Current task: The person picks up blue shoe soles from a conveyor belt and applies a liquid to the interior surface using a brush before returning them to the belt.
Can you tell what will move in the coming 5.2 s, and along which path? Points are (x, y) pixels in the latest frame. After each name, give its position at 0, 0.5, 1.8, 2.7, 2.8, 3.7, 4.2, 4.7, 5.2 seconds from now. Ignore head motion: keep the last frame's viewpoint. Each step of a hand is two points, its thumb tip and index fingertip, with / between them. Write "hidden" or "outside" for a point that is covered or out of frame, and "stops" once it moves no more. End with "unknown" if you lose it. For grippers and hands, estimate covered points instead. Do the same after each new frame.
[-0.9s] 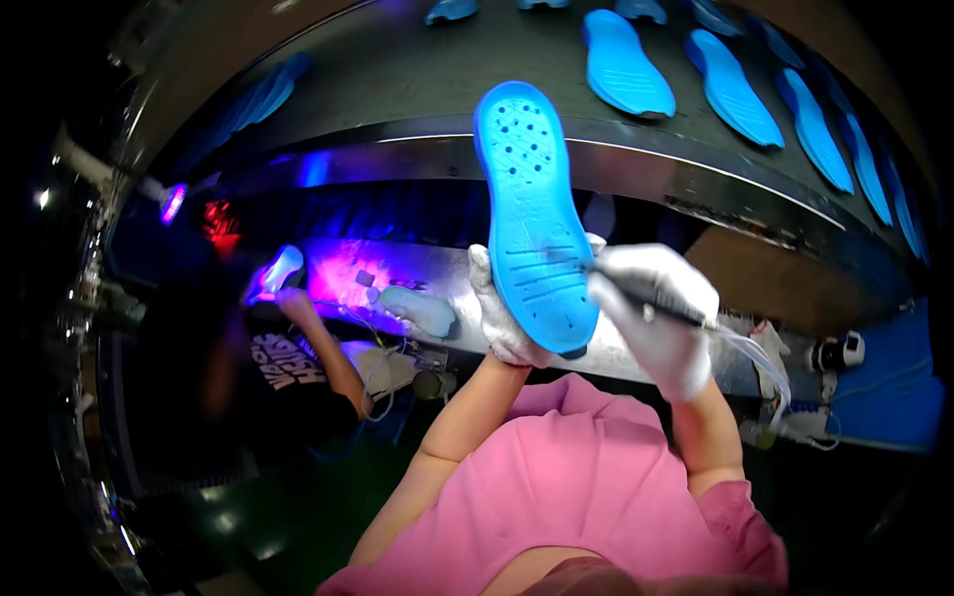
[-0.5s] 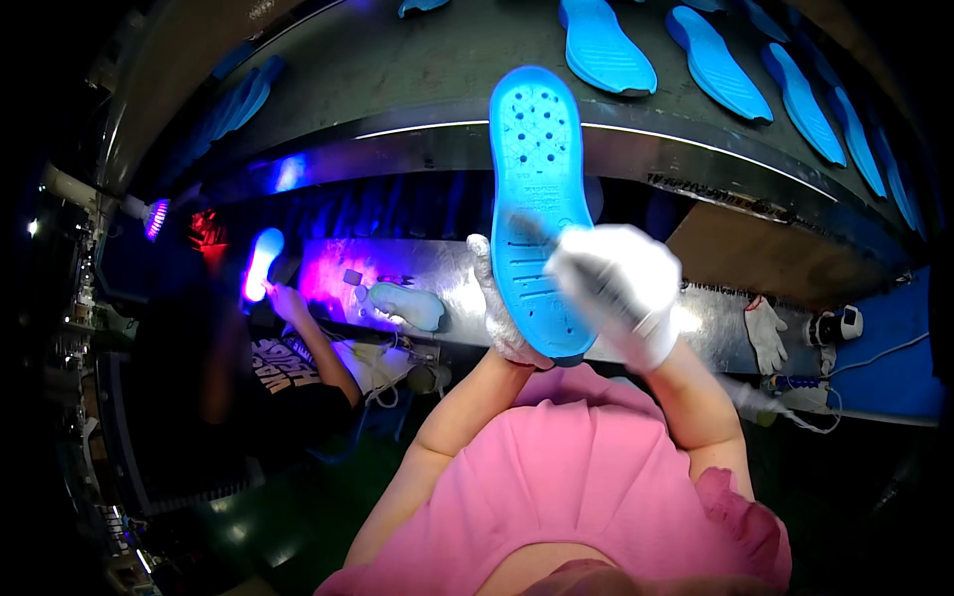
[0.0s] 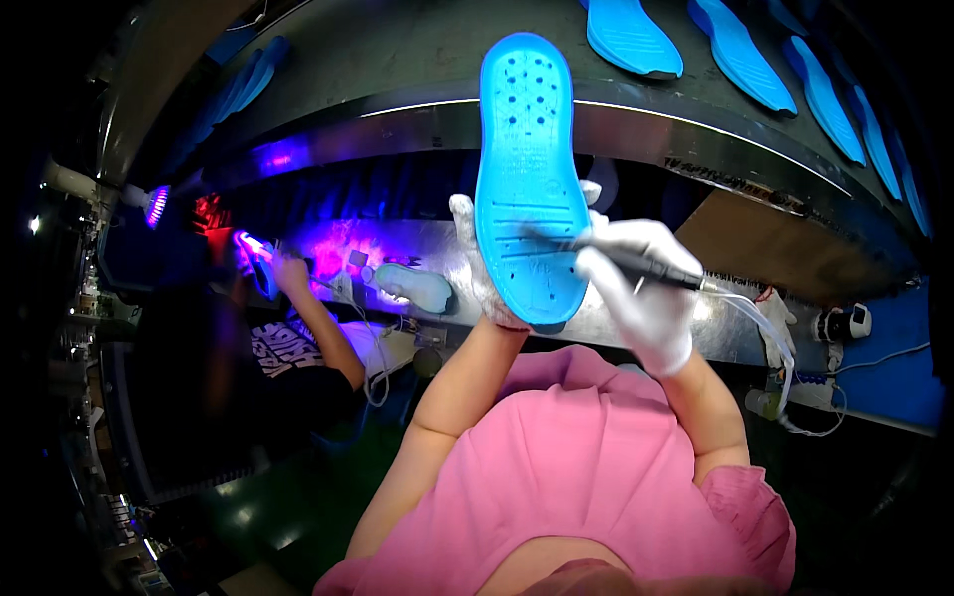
blue shoe sole: (529, 185) (521, 171) (566, 220) (551, 195) (556, 186) (501, 12) stops
black-handled brush with feed tube: (619, 258) (578, 305) (590, 330) (627, 317) (587, 305) (720, 261) (728, 312) (732, 336) hidden
left hand: (440, 199)/(548, 159) (433, 176)/(559, 159) (514, 187)/(536, 154) (463, 132)/(514, 182) (457, 126)/(522, 167) (523, 71)/(599, 87) (710, 151)/(699, 87) (798, 191)/(801, 132) (630, 274)/(626, 275)
right hand: (571, 273)/(582, 253) (547, 305)/(552, 281) (593, 325)/(569, 314) (603, 325)/(595, 310) (596, 323)/(584, 312) (718, 271)/(731, 249) (729, 312)/(734, 305) (740, 338)/(737, 335) (753, 326)/(748, 320)

